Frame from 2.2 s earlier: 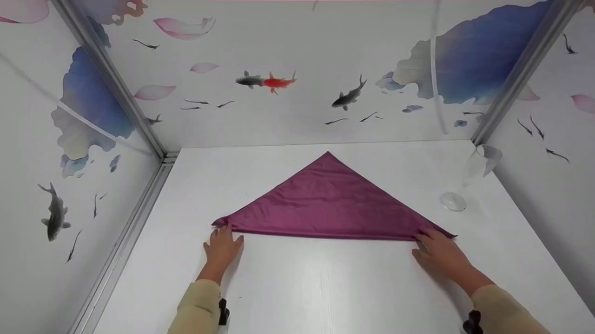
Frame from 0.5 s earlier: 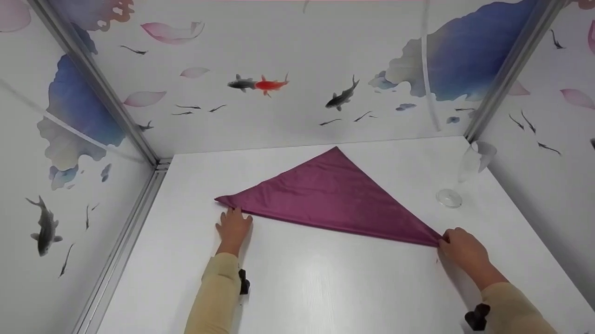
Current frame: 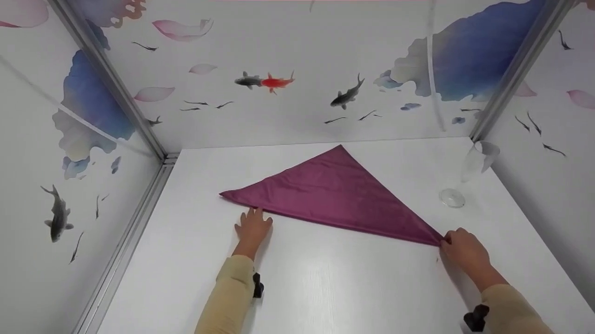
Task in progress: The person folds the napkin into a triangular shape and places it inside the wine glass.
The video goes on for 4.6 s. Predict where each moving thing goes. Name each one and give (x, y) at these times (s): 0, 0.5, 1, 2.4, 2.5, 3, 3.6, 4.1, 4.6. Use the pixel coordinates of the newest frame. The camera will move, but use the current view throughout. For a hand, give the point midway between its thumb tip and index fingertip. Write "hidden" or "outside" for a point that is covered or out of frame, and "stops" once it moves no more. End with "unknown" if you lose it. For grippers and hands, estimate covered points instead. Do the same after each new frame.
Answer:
purple cloth napkin: (332, 195) (332, 196) (332, 195) (324, 189) (323, 189) stops
left hand: (271, 213) (286, 216) (283, 215) (277, 196) (276, 195) (274, 190) (272, 186) (272, 195) (284, 210)
right hand: (447, 245) (447, 246) (444, 246) (415, 265) (414, 264) (406, 265) (395, 270) (392, 267) (394, 262)

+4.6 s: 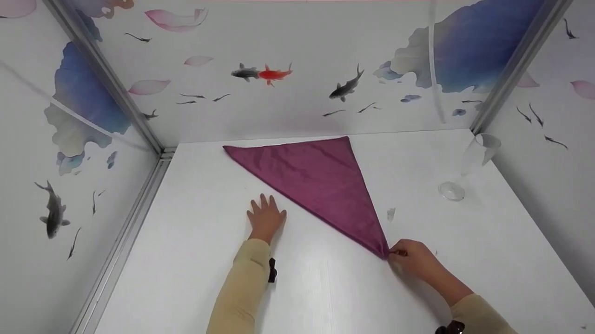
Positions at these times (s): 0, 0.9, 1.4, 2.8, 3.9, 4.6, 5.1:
purple cloth napkin: (319, 179) (321, 178) (322, 179) (321, 180) (306, 191) (297, 195) (288, 201)
left hand: (283, 204) (351, 239) (380, 235) (364, 249) (319, 253) (292, 255) (274, 256)
right hand: (393, 256) (393, 243) (392, 240) (379, 227) (352, 216) (344, 204) (341, 198)

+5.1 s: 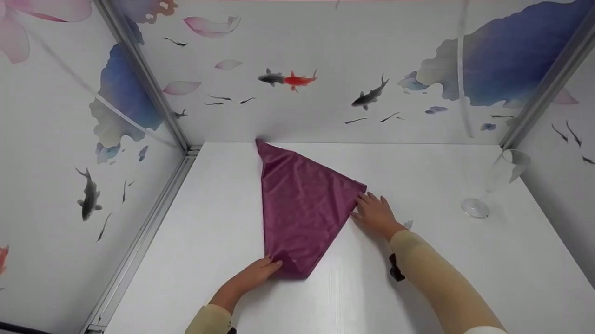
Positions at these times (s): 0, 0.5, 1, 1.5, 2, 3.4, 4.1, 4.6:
purple cloth napkin: (304, 204) (299, 203) (301, 201) (306, 200) (315, 197) (329, 197) (331, 198) (335, 198)
left hand: (285, 258) (285, 263) (286, 261) (285, 256) (286, 246) (298, 228) stops
right hand: (357, 206) (355, 203) (357, 198) (363, 200) (373, 207) (389, 217) (396, 224) (397, 228)

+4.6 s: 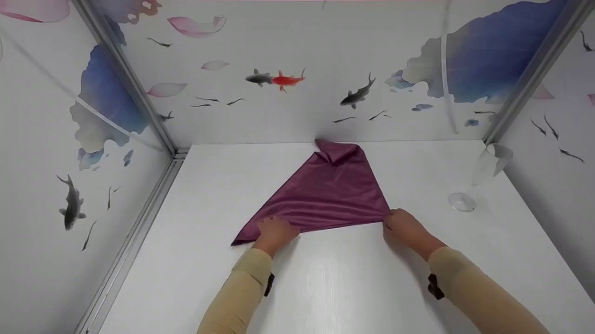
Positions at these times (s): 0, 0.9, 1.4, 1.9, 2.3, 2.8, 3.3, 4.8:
left hand: (296, 227) (289, 219) (291, 228) (286, 222) (286, 216) (286, 212) (283, 211) (278, 210)
right hand: (389, 224) (387, 236) (393, 238) (381, 245) (374, 251) (367, 261) (357, 270) (367, 234)

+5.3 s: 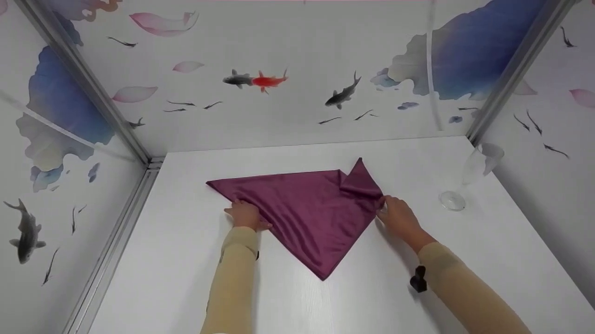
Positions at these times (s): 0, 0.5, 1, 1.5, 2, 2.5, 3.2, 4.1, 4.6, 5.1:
right hand: (382, 208) (375, 194) (357, 203) (353, 198) (354, 182) (386, 172) (400, 181) (402, 184) (402, 179) (405, 185)

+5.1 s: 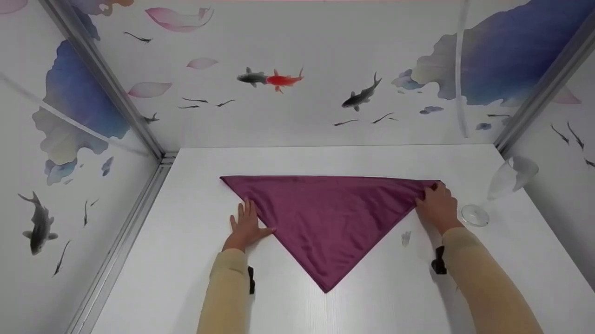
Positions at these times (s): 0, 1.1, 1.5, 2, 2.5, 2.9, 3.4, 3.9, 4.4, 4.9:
left hand: (269, 215) (290, 223) (296, 231) (313, 248) (334, 280) (332, 287) stops
right hand: (423, 195) (379, 217) (363, 229) (350, 245) (346, 254) (343, 266) (339, 291) stops

